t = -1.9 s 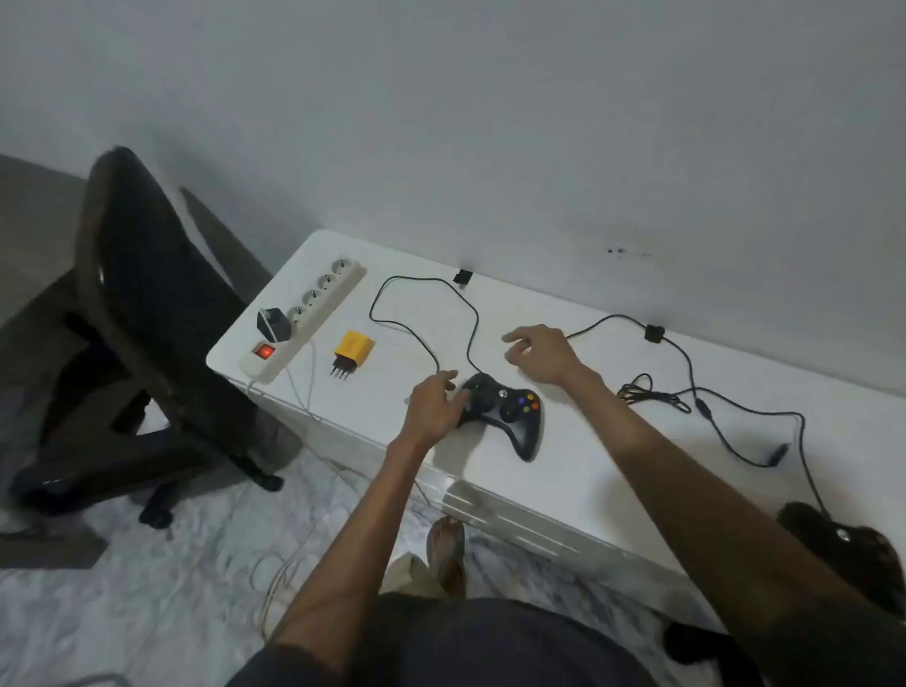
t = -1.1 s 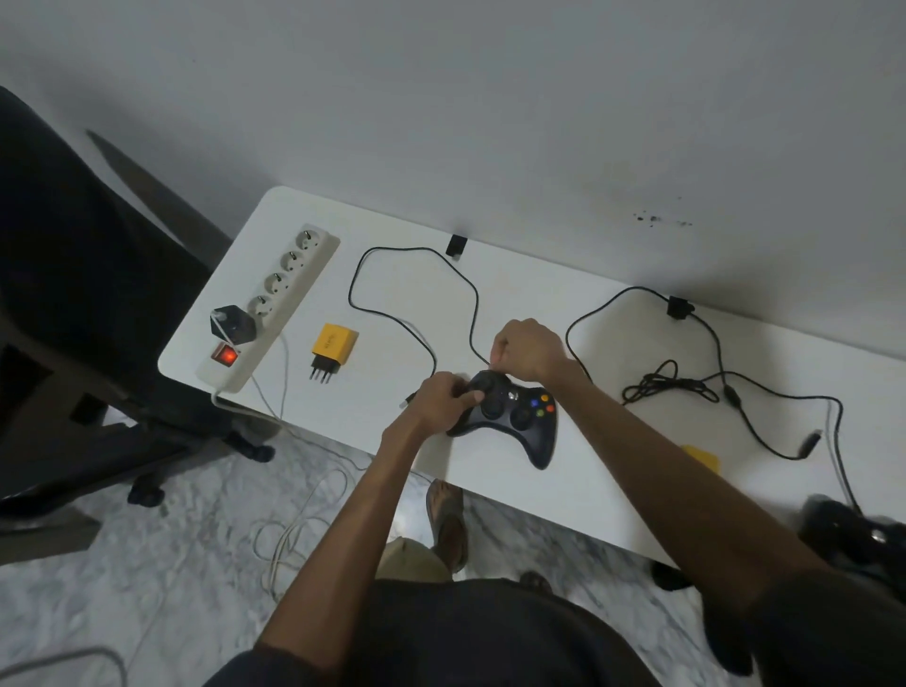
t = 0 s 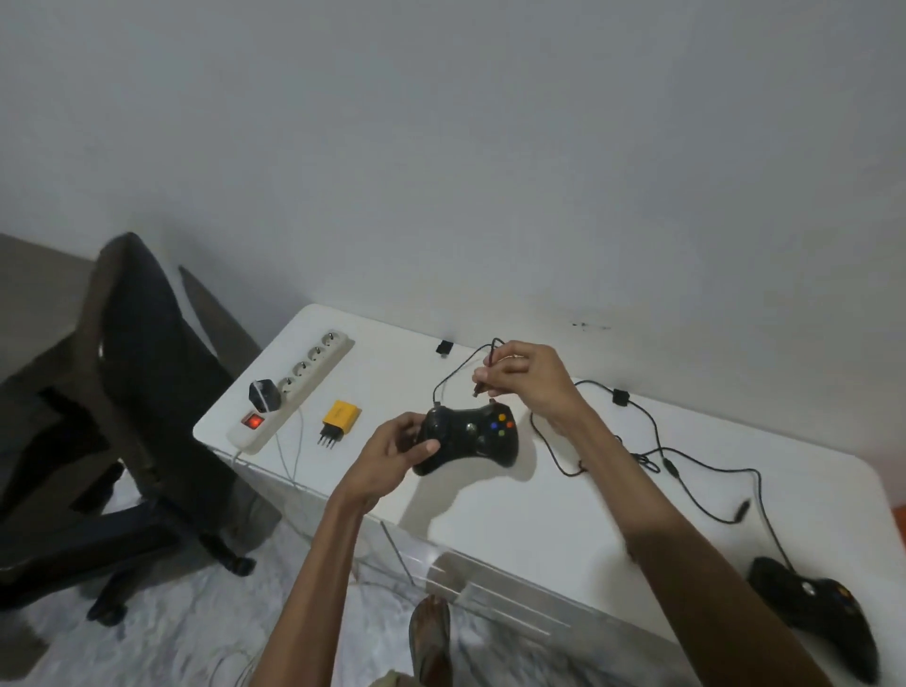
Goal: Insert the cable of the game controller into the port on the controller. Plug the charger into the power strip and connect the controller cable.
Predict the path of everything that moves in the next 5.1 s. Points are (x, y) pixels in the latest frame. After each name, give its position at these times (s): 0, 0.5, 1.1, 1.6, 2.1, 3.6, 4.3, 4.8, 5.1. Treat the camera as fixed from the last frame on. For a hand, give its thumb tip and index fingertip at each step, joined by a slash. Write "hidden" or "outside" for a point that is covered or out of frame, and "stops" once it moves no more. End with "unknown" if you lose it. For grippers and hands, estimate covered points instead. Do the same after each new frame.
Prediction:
black game controller: (469, 433) (468, 402) (466, 384) (471, 390) (471, 387) (486, 476) (475, 476) stops
thin black USB cable: (464, 363) (447, 443) (444, 433) (451, 435) (479, 432) (556, 402) (556, 402) (548, 400) (547, 399)
left hand: (435, 445)/(438, 431) (428, 411)/(435, 388) (424, 392)/(431, 369) (430, 384)/(439, 367) (433, 384)/(444, 372) (455, 462)/(457, 469) (373, 430)/(365, 420) (358, 412)/(328, 401) (353, 416)/(333, 408)
right hand: (478, 376)/(487, 370) (470, 345)/(492, 337) (467, 340)/(488, 330) (474, 349)/(496, 345) (538, 356)/(515, 357) (521, 478)/(516, 472) (452, 416)/(450, 404) (392, 420)/(406, 419) (397, 421)/(406, 430)

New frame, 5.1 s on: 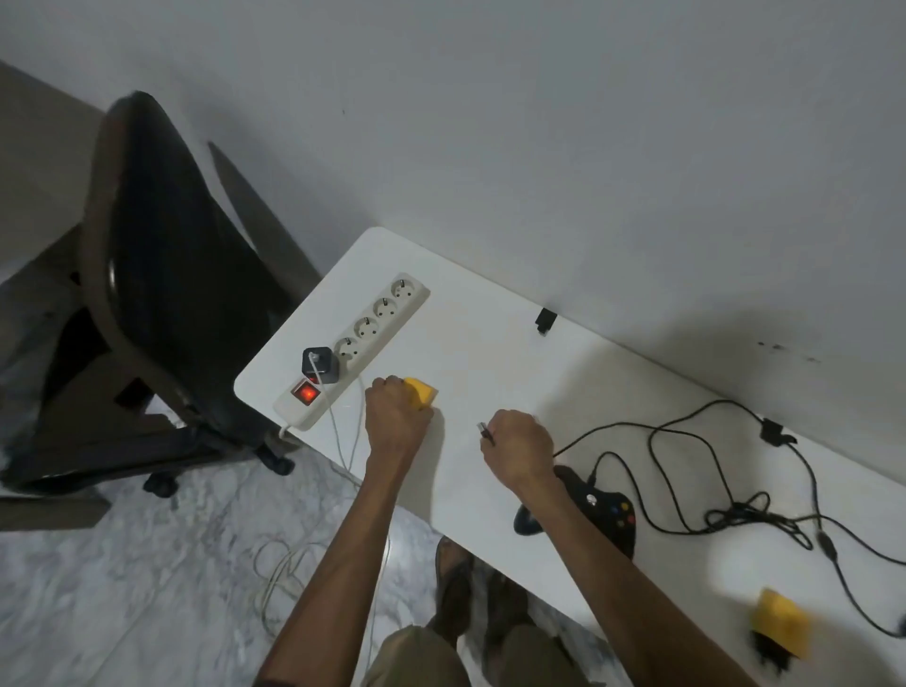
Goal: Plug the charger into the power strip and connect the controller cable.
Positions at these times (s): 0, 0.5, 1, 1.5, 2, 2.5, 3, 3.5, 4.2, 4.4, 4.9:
yellow USB charger: (419, 392) (429, 358) (380, 317) (345, 287) (346, 292) (360, 304) (366, 314) stops
thin black USB cable: (687, 433) (713, 458) (588, 357) (521, 342) (564, 326) (566, 326) (564, 326) (564, 326) (555, 326) (554, 326) (560, 351)
left hand: (429, 409)/(404, 392) (467, 379)/(430, 351) (412, 338)/(373, 314) (363, 309)/(330, 288) (350, 310)/(329, 289) (358, 319)/(339, 300) (360, 334)/(339, 315) (360, 333)/(344, 318) (349, 336)/(336, 318) (349, 334)/(333, 316) (357, 328)/(356, 280)
right hand: (485, 427)/(494, 438) (520, 343)/(515, 335) (479, 258)/(463, 232) (396, 247)/(381, 230) (368, 252)/(363, 249) (383, 265)/(378, 261) (376, 271)/(371, 268) (362, 296)/(353, 298) (358, 294)/(353, 295) (359, 294)/(346, 289) (371, 279)/(370, 264)

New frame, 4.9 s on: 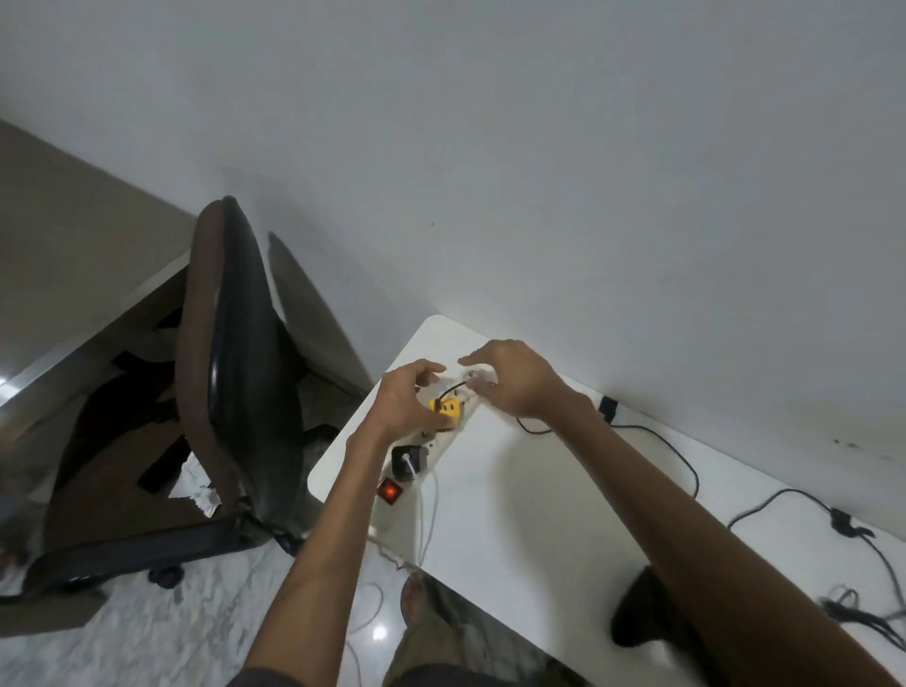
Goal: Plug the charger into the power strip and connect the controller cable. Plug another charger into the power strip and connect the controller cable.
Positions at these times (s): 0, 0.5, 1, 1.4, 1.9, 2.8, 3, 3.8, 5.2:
yellow USB charger: hidden outside outside outside outside outside outside (743, 405) (478, 351)
black bundled controller cable: (856, 613) (856, 613) (856, 613) (856, 613) (833, 608) outside outside outside (818, 557)
left hand: (451, 427)/(444, 377) (695, 466)/(691, 427) outside/(901, 650) outside outside/(869, 683) outside outside (801, 435)/(765, 401) (487, 365)/(471, 344)
right hand: (471, 382)/(464, 365) (803, 458)/(785, 430) outside outside outside outside outside outside (503, 316)/(503, 309)

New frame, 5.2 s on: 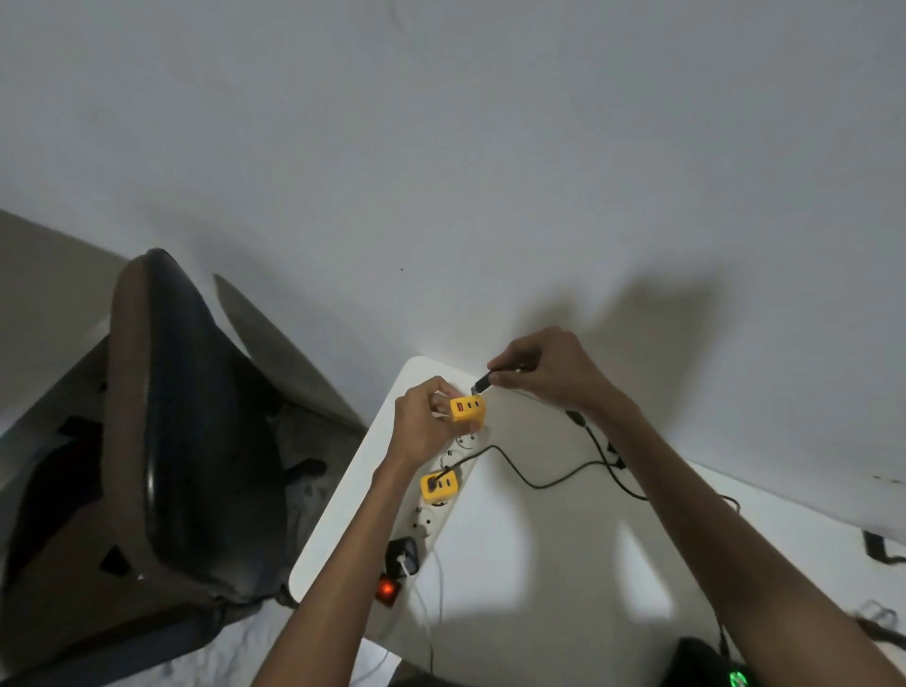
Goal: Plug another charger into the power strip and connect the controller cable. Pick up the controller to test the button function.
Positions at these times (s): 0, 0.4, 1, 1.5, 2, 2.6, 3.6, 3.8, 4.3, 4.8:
yellow USB charger: (467, 411) (468, 415) (470, 427) stops
black bundled controller cable: (878, 629) (867, 628) (859, 628) (865, 628) stops
left hand: (480, 430)/(460, 408) (475, 437)/(450, 421) (472, 448)/(452, 437) (466, 448)/(445, 438) (455, 442)/(453, 405) (863, 570)/(860, 526) outside outside outside outside
right hand: (494, 379)/(492, 370) (494, 383)/(493, 373) (472, 418)/(476, 408) (470, 424)/(466, 427) (515, 409)/(516, 390) outside outside outside outside outside

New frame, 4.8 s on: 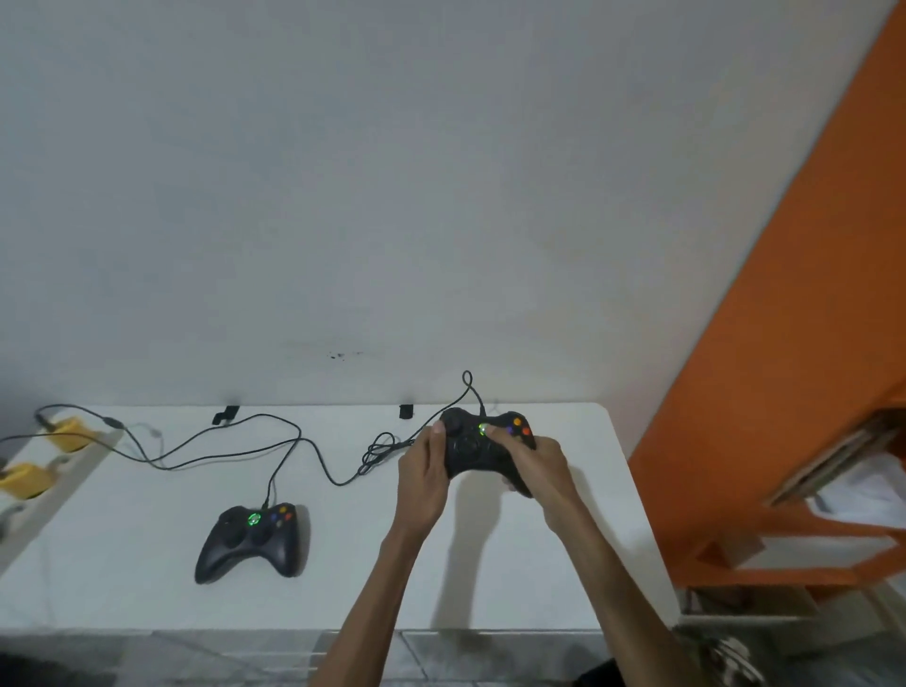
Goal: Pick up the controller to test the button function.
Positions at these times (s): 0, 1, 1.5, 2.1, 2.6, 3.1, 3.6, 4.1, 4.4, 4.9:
black game controller: (483, 442) (465, 443) (464, 448) (462, 460) (457, 460) (459, 457) (466, 466) (466, 463) (477, 464) (477, 456)
left hand: (438, 421)/(462, 444) (451, 431)/(444, 447) (447, 450)/(440, 462) (442, 458)/(438, 468) (438, 464)/(438, 461) (421, 435)/(426, 464) (425, 447)/(428, 474) (439, 457)/(437, 436) (456, 499)/(441, 431) (456, 496)/(447, 426)
right hand: (485, 430)/(494, 451) (482, 431)/(478, 447) (485, 448)/(487, 458) (488, 462)/(485, 471) (483, 455)/(477, 465) (486, 439)/(479, 464) (509, 441)/(491, 476) (502, 439)/(498, 422) (494, 495)/(506, 425) (493, 495)/(509, 421)

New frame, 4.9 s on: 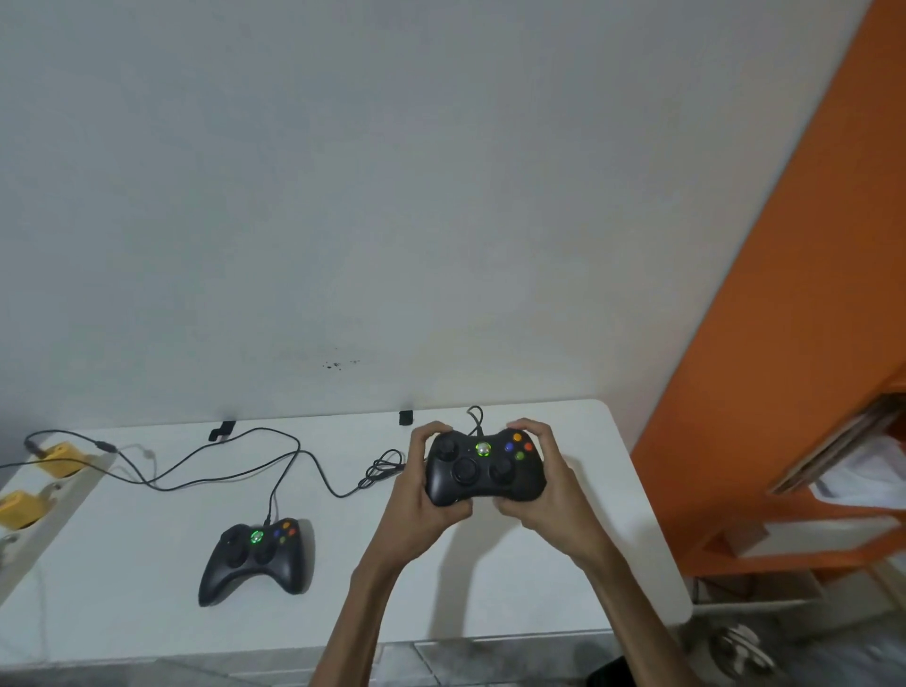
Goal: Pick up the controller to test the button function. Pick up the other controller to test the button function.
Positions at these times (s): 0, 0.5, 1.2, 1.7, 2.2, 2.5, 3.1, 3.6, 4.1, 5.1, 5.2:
black game controller: (256, 552) (256, 552) (256, 552) (256, 552) (256, 552) (256, 552) (256, 552) (252, 548) (215, 485) (140, 437) (139, 437)
black game controller: (483, 463) (483, 458) (534, 508) (557, 541) (557, 546) (568, 550) stops
left hand: (463, 505)/(451, 434) (463, 500)/(449, 431) (534, 547)/(503, 490) (562, 575)/(537, 522) (560, 584)/(523, 518) (467, 545)/(449, 491) (203, 530)/(201, 515) (215, 553)/(190, 584) (173, 486)/(195, 495) (85, 441)/(118, 434) (84, 441)/(116, 434)
right hand: (501, 502)/(513, 426) (500, 498)/(513, 421) (548, 546)/(567, 476) (568, 575)/(584, 517) (564, 567)/(590, 502) (493, 518)/(507, 461) (290, 528)/(300, 506) (275, 536)/(286, 552) (227, 468)/(248, 478) (126, 424)/(156, 429) (134, 422)/(154, 431)

